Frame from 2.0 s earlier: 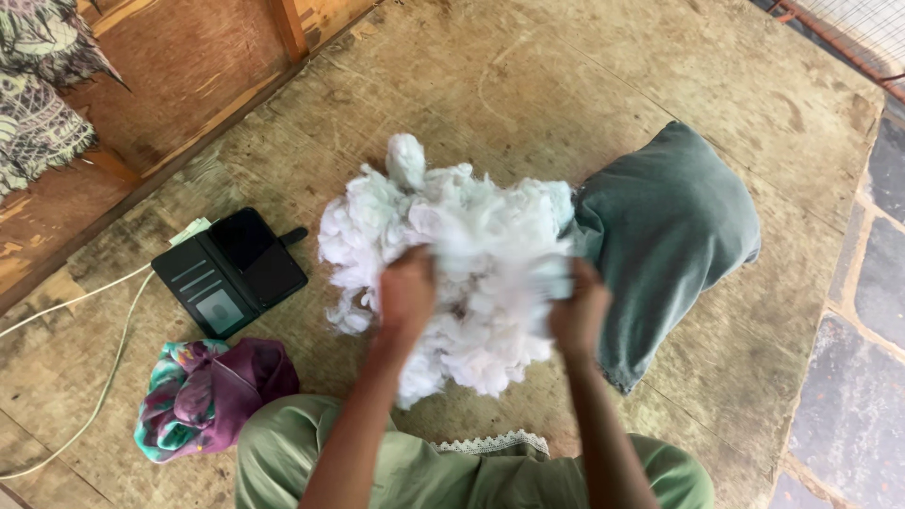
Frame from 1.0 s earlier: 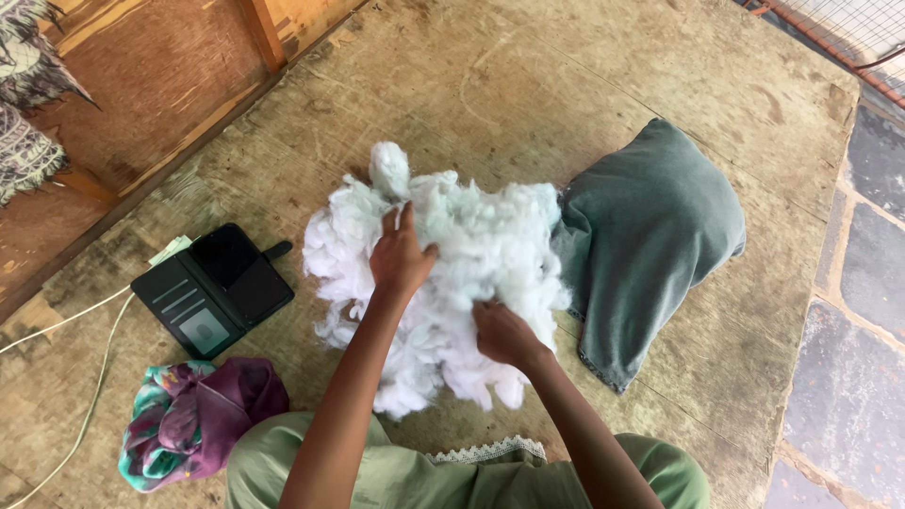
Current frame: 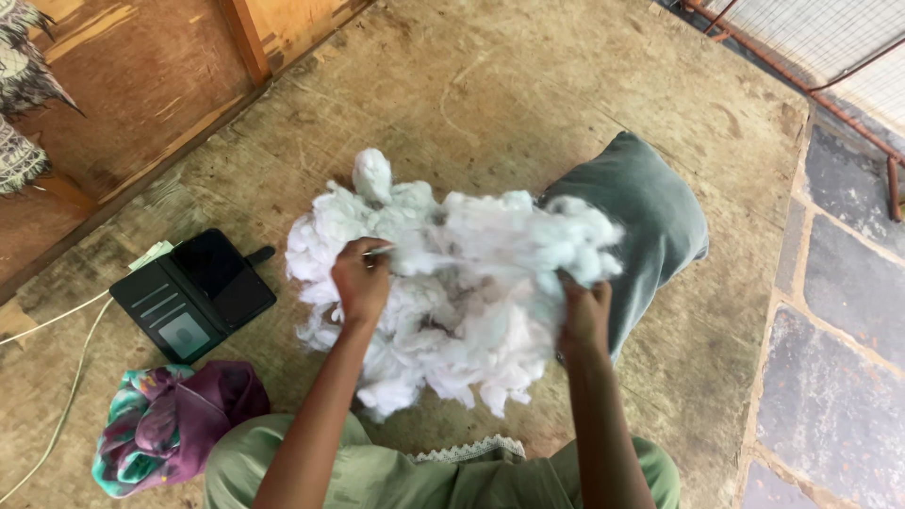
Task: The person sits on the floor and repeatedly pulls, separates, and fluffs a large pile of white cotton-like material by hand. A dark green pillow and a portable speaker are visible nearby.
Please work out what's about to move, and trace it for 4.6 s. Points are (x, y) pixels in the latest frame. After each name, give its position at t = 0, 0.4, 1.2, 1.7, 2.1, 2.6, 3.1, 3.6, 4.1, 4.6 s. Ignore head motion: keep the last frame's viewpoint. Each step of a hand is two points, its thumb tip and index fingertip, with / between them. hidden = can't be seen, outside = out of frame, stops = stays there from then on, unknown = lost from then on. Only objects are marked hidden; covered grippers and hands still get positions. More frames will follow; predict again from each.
left hand: (384, 256)/(390, 246) (446, 277)/(442, 269) (386, 287)/(383, 276) (404, 269)/(416, 269) (425, 278)/(421, 258) (411, 285)/(407, 266) (397, 278)/(398, 297) (426, 269)/(423, 288) (465, 295)/(450, 268) (471, 308)/(466, 308)
right hand: (554, 272)/(553, 260) (506, 305)/(503, 279) (540, 292)/(542, 269) (457, 320)/(473, 264) (484, 297)/(492, 281) (507, 301)/(532, 259) (543, 287)/(542, 286) (491, 315)/(491, 320) (493, 310)/(494, 319) (481, 328)/(489, 321)

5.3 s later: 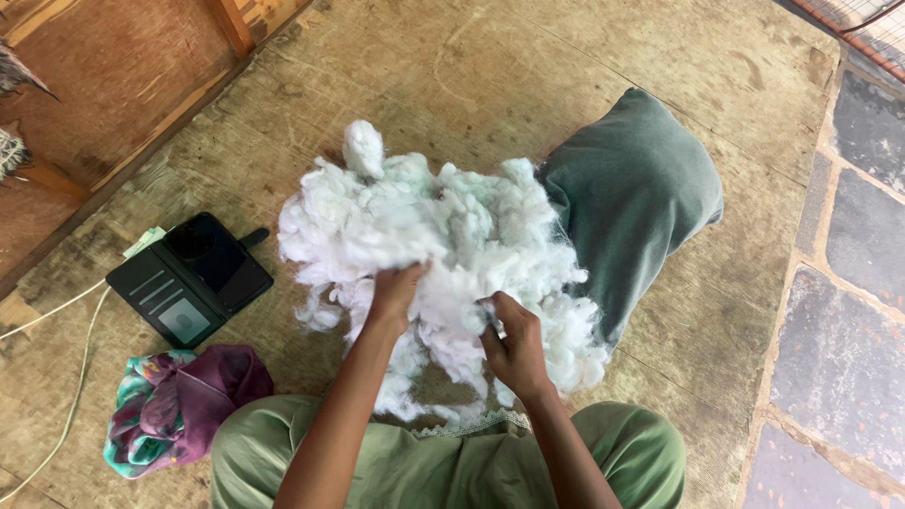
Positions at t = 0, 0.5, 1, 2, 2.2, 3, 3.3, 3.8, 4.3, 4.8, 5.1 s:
left hand: (434, 264)/(431, 261) (440, 262)/(438, 260) (440, 278)/(446, 288) (468, 291)/(468, 298) (482, 306)/(479, 314) (464, 321)/(465, 313) (456, 332)/(467, 324) (478, 310)/(467, 279) (477, 297)/(474, 290) (483, 292)/(481, 285) (477, 291)/(471, 291)
right hand: (492, 324)/(486, 319) (499, 296)/(500, 293) (543, 272)/(542, 266) (483, 301)/(488, 284) (518, 260)/(527, 255) (488, 301)/(493, 302) (532, 277)/(532, 265) (516, 293)/(510, 266) (540, 248)/(537, 252) (558, 260)/(558, 253) (525, 294)/(514, 275)

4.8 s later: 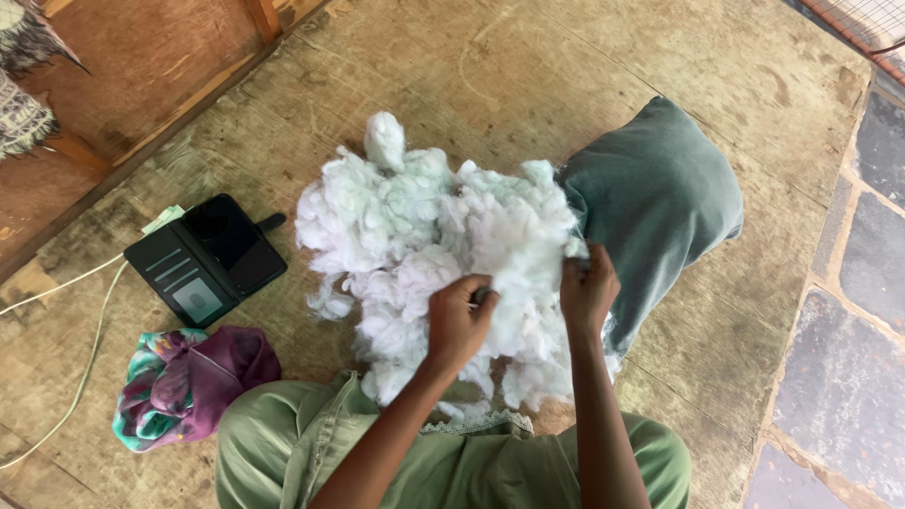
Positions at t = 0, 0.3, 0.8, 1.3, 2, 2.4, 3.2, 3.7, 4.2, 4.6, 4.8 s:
left hand: (496, 290)/(495, 283) (491, 289)/(485, 288) (501, 303)/(499, 294) (500, 301)/(489, 291) (263, 235)/(199, 222) (260, 225)/(168, 205) (480, 301)/(467, 284) (506, 275)/(504, 282) (510, 272)/(501, 273) (484, 284)/(481, 273) (515, 310)/(513, 300)
right hand: (573, 262)/(573, 255) (537, 294)/(528, 274) (539, 276)/(533, 264) (555, 267)/(556, 255) (509, 301)/(529, 266) (515, 301)/(534, 271) (493, 318)/(516, 280) (544, 298)/(556, 280) (571, 291)/(578, 284) (586, 287)/(587, 279) (548, 294)/(543, 279)

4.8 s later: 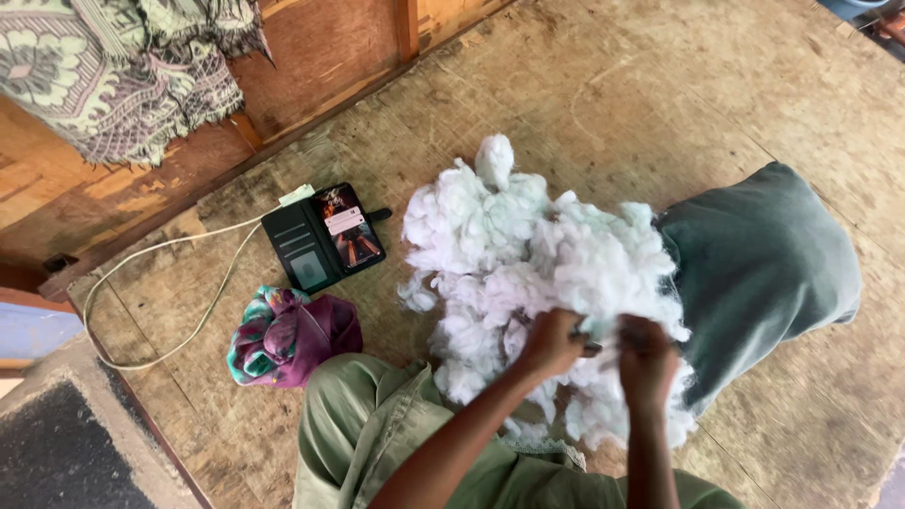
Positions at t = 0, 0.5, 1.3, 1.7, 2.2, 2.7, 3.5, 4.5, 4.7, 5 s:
pile of white cotton stuffing: (546, 287) (538, 282) (529, 277) (535, 280) (555, 279) (560, 279) (547, 278) stops
left hand: (590, 338)/(589, 329) (579, 304)/(565, 293) (489, 280)/(481, 261) (479, 320)/(469, 305) (517, 302)/(518, 287) (587, 317)/(581, 296) (555, 327)/(562, 309) (541, 309)/(541, 321) (526, 309)/(542, 323) (522, 292)/(513, 330)
right hand: (628, 329)/(625, 313) (636, 327)/(636, 315) (624, 319)/(649, 293) (535, 365)/(539, 347) (593, 351)/(601, 340) (628, 347)/(647, 321) (583, 356)/(592, 355) (626, 357)/(625, 349) (622, 355)/(614, 354) (658, 362)/(683, 348)

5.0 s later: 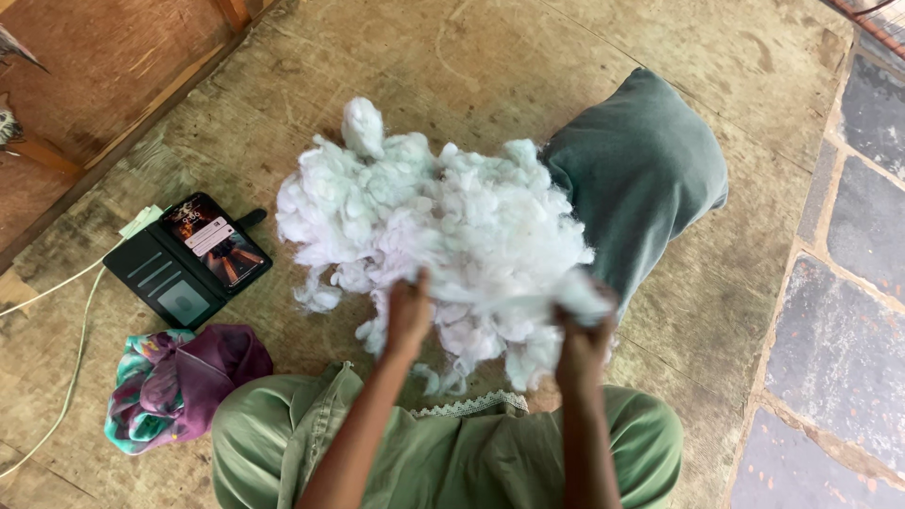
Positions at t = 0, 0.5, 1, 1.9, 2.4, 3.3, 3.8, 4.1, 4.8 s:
left hand: (427, 264)/(429, 303) (412, 252)/(391, 266) (461, 297)/(448, 271) (489, 297)/(482, 279) (411, 259)/(416, 259) (455, 284)/(454, 272) (483, 303)/(460, 254) (471, 297)/(461, 256) (492, 309)/(487, 273)
right hand: (563, 303)/(583, 284) (546, 289)/(584, 259) (519, 280)/(519, 263) (510, 299)/(508, 278) (572, 306)/(577, 286) (572, 289)/(585, 277) (539, 297)/(560, 277) (557, 290)/(568, 278) (518, 302)/(537, 276)

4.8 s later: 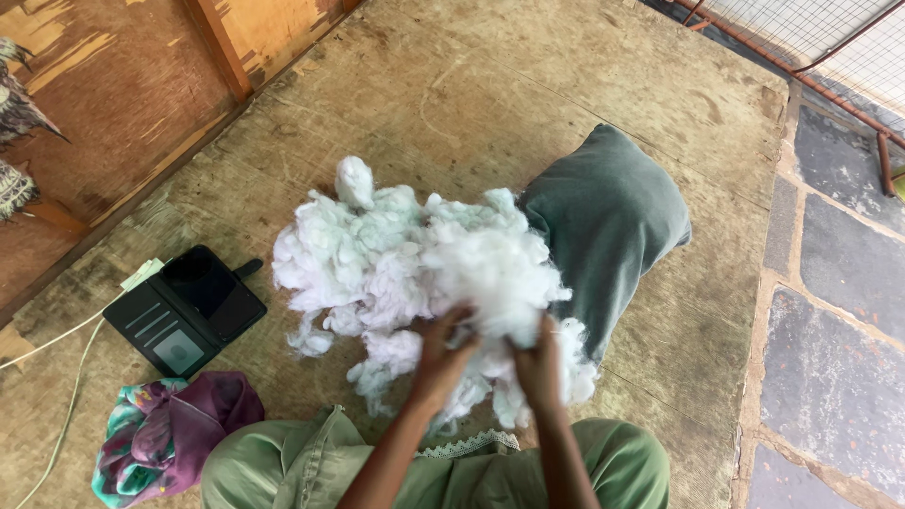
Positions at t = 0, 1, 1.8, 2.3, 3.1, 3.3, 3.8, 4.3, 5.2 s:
left hand: (479, 341)/(472, 307) (475, 329)/(475, 308) (434, 305)/(435, 301) (482, 347)/(476, 323) (470, 335)/(459, 326) (466, 329)/(452, 317) (445, 314)/(430, 301) (476, 343)/(477, 331) (478, 354)/(480, 333)
right hand: (503, 333)/(519, 308) (509, 343)/(516, 326) (564, 336)/(567, 325) (499, 348)/(498, 339) (497, 349)/(495, 354) (502, 351)/(497, 359) (472, 400)/(476, 400) (497, 351)/(499, 358) (503, 367)/(510, 364)

